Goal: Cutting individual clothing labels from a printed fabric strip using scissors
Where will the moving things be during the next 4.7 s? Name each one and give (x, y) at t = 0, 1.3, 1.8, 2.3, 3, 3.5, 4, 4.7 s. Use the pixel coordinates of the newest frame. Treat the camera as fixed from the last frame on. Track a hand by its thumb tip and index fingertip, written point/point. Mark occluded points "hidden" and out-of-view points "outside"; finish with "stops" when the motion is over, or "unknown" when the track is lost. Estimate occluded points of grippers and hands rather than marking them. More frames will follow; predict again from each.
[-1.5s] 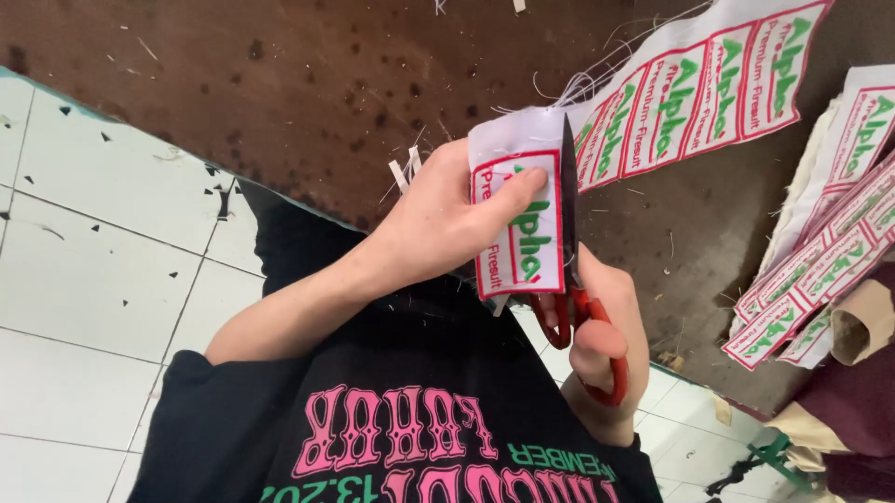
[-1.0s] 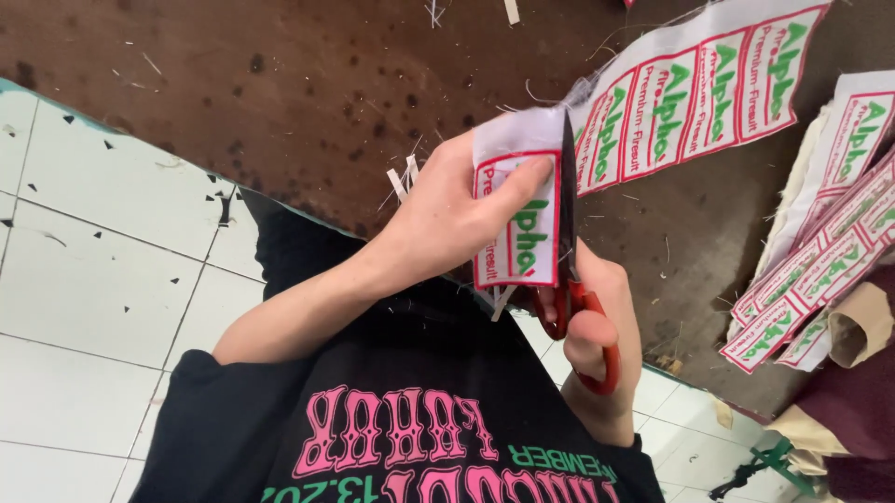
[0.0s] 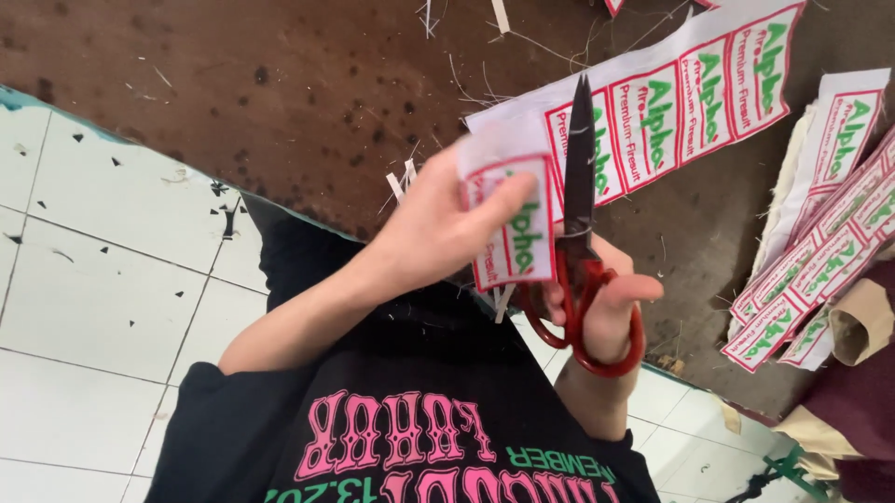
red-handled scissors: (576, 245) (698, 237) (639, 265) (585, 297) (565, 283) (558, 270) (555, 268) (572, 262)
single Alpha fabric label: (509, 214) (572, 249) (507, 201) (486, 175) (483, 185) (471, 179) (468, 178) (486, 175)
left hand: (532, 183)/(535, 179) (526, 225)/(566, 206) (584, 210)/(593, 194) (563, 190)/(570, 183) (549, 192)/(510, 214) (550, 198)/(524, 201) (560, 200)/(547, 187) (582, 200)/(575, 175)
right hand: (650, 287)/(548, 282) (629, 235)/(674, 195) (656, 315)/(584, 221) (639, 374)/(517, 271) (592, 375)/(509, 259) (586, 348)/(509, 264) (587, 348)/(504, 266) (614, 367)/(506, 271)

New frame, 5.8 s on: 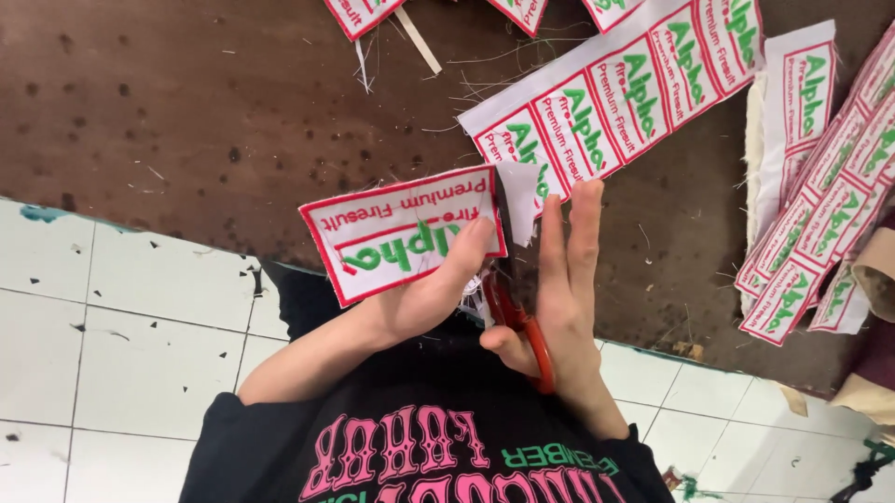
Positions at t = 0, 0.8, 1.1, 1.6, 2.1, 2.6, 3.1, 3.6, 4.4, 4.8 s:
red-handled scissors: (505, 286) (499, 290) (497, 287) (495, 286) (493, 287) (505, 270) (505, 281) (520, 308) (513, 304) (508, 274)
single Alpha fabric label: (408, 235) (390, 252) (390, 250) (391, 250) (389, 256) (406, 227) (415, 220) (388, 192) (402, 205) (420, 219)
left hand: (492, 223)/(514, 205) (464, 232)/(470, 214) (462, 240)/(475, 204) (458, 223)/(482, 213) (457, 225)/(468, 214) (475, 226)/(494, 201) (480, 203)/(492, 213) (459, 183)/(481, 188) (474, 201)/(486, 176) (489, 205)/(500, 214)
right hand: (490, 344)/(558, 200) (438, 322)/(494, 222) (438, 319)/(499, 235) (437, 318)/(496, 240) (435, 315)/(487, 230) (489, 330)/(466, 277) (529, 356)/(457, 283) (576, 381)/(474, 298) (558, 363)/(471, 318) (560, 358)/(465, 285)

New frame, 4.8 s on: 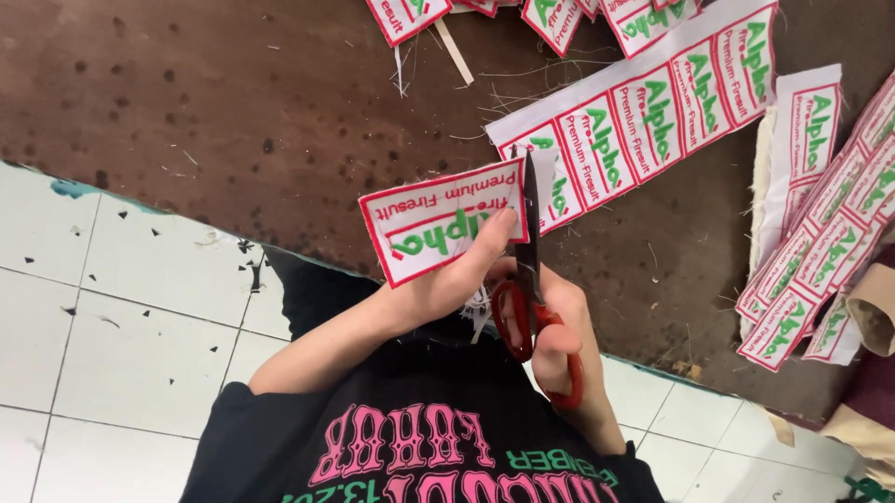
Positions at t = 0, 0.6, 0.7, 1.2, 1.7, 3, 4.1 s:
red-handled scissors: (530, 279) (535, 267) (534, 268) (532, 269) (532, 278) (534, 279) (579, 256)
single Alpha fabric label: (447, 221) (454, 227) (453, 228) (454, 239) (450, 236) (450, 233) (454, 216)
small white fabric offcut: hidden (561, 197) (559, 201) hidden hidden hidden (538, 146)
left hand: (516, 212)/(524, 222) (531, 219)/(536, 237) (535, 222)/(539, 240) (525, 234)/(527, 256) (526, 237)/(526, 264) (525, 246)/(515, 284) (483, 264)/(480, 295)
right hand: (584, 361)/(483, 289) (583, 362)/(491, 300) (583, 354)/(491, 300) (577, 344)/(505, 318) (583, 364)/(507, 318) (583, 361)/(509, 321) (552, 259)/(528, 245)

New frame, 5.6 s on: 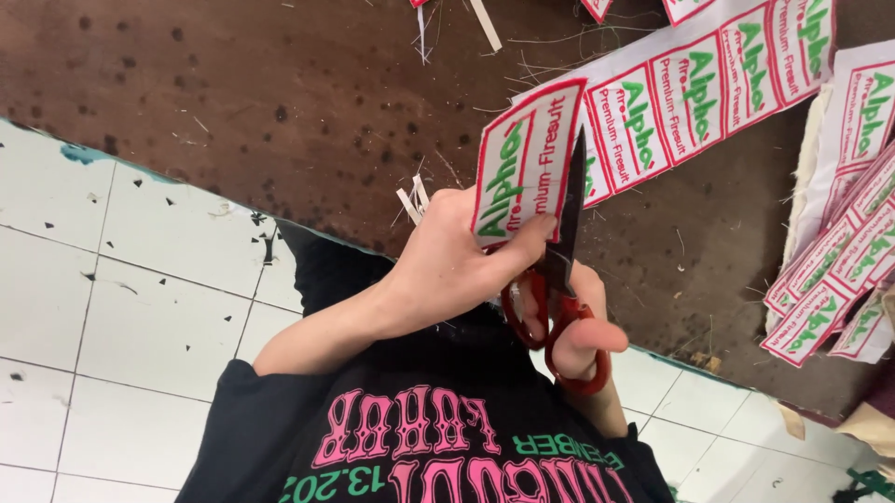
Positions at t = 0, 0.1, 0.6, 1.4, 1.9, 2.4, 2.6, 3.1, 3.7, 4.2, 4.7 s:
red-handled scissors: (558, 265) (555, 265) (556, 280) (555, 271) (545, 271) (545, 271) (541, 277) stops
single Alpha fabric label: (527, 165) (526, 165) (495, 137) (509, 168) (502, 169) (494, 169) (487, 171) (485, 167) (480, 160) (492, 155) (494, 161)
left hand: (546, 217)/(514, 243) (543, 218)/(515, 241) (535, 192)/(537, 206) (539, 219)/(531, 245) (525, 222)/(537, 223) (529, 227)/(545, 217) (525, 220)/(543, 213) (525, 221)/(537, 216) (517, 216)/(532, 202) (526, 214)/(538, 211) (523, 217)/(538, 219)
right hand: (617, 342)/(535, 326) (616, 335)/(538, 327) (627, 351)/(494, 272) (592, 339)/(503, 269) (577, 344)/(503, 297) (541, 328)/(492, 264) (520, 300)/(516, 291) (509, 312)/(519, 259) (549, 312)/(510, 312) (573, 371)/(509, 293) (559, 383)/(517, 331)

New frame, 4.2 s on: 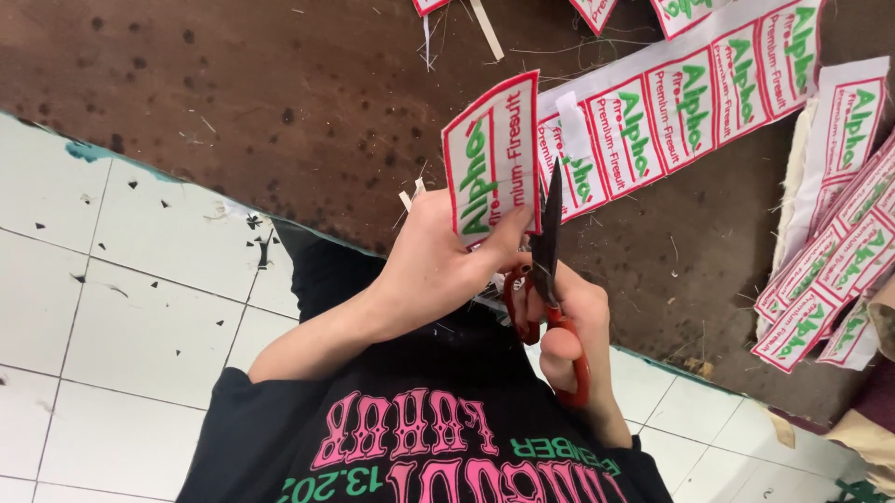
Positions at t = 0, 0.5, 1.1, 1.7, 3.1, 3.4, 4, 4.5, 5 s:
red-handled scissors: (544, 278) (541, 279) (548, 277) (540, 276) (590, 264) (613, 265) (599, 303) (578, 289) (591, 310)
single Alpha fabric label: (494, 161) (495, 166) (514, 199) (491, 185) (513, 266) (529, 253) (506, 233) (506, 242) (501, 263)
left hand: (525, 218)/(537, 216) (523, 221)/(537, 223) (528, 250)/(538, 245) (526, 239)/(539, 232) (525, 211)/(519, 236) (435, 134)/(496, 101) (528, 218)/(537, 218) (534, 230)/(535, 230) (535, 262)/(571, 258)
right hand: (571, 368)/(508, 296) (559, 378)/(516, 332) (587, 375)/(525, 316) (523, 324)/(524, 252) (541, 273)/(541, 248) (565, 271)/(571, 244) (596, 407)/(565, 274) (525, 362)/(581, 254) (537, 328)/(601, 244)

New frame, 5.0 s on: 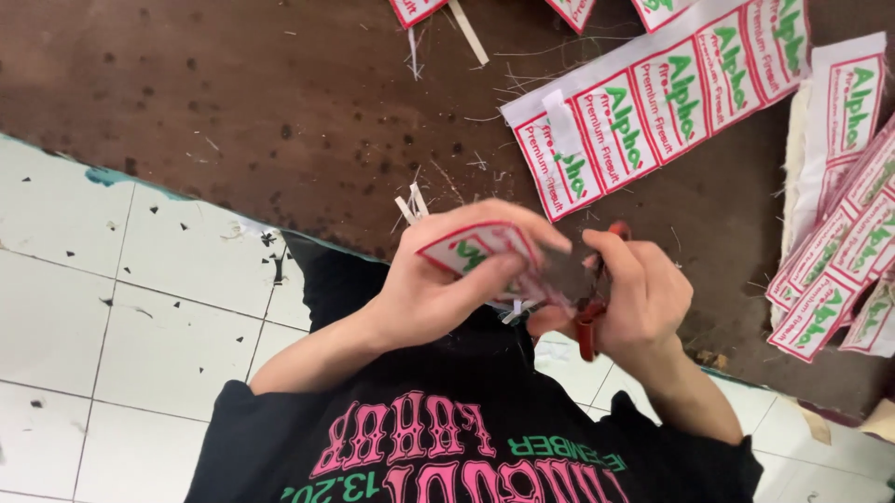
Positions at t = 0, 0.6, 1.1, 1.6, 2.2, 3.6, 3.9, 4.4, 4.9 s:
red-handled scissors: (589, 300) (593, 317) (622, 310) (621, 335) (624, 332) (633, 342) (620, 348) (629, 333) (631, 325)
single Alpha fabric label: (489, 256) (471, 295) (482, 144) hidden hidden hidden hidden hidden hidden
small white fabric offcut: (561, 124) (561, 124) (561, 124) (561, 124) (500, 126) hidden hidden hidden hidden
pile of white fabric trimmings: (482, 252) (482, 252) (482, 252) (482, 252) (482, 252) (536, 318) hidden hidden hidden
left hand: (522, 252)/(558, 246) (510, 307)/(525, 319) (494, 135)/(505, 128) (588, 66)/(569, 36) (482, 138)/(479, 121) (529, 348)/(525, 324) (504, 357)/(530, 311) (474, 352)/(488, 321) (511, 218)/(524, 178)
right hand: (535, 321)/(595, 235) (549, 323)/(612, 255) (648, 367)/(578, 285) (707, 393)/(568, 323) (711, 360)/(570, 324) (705, 365)/(586, 331) (683, 360)/(580, 343) (676, 331)/(592, 338) (686, 329)/(598, 340)

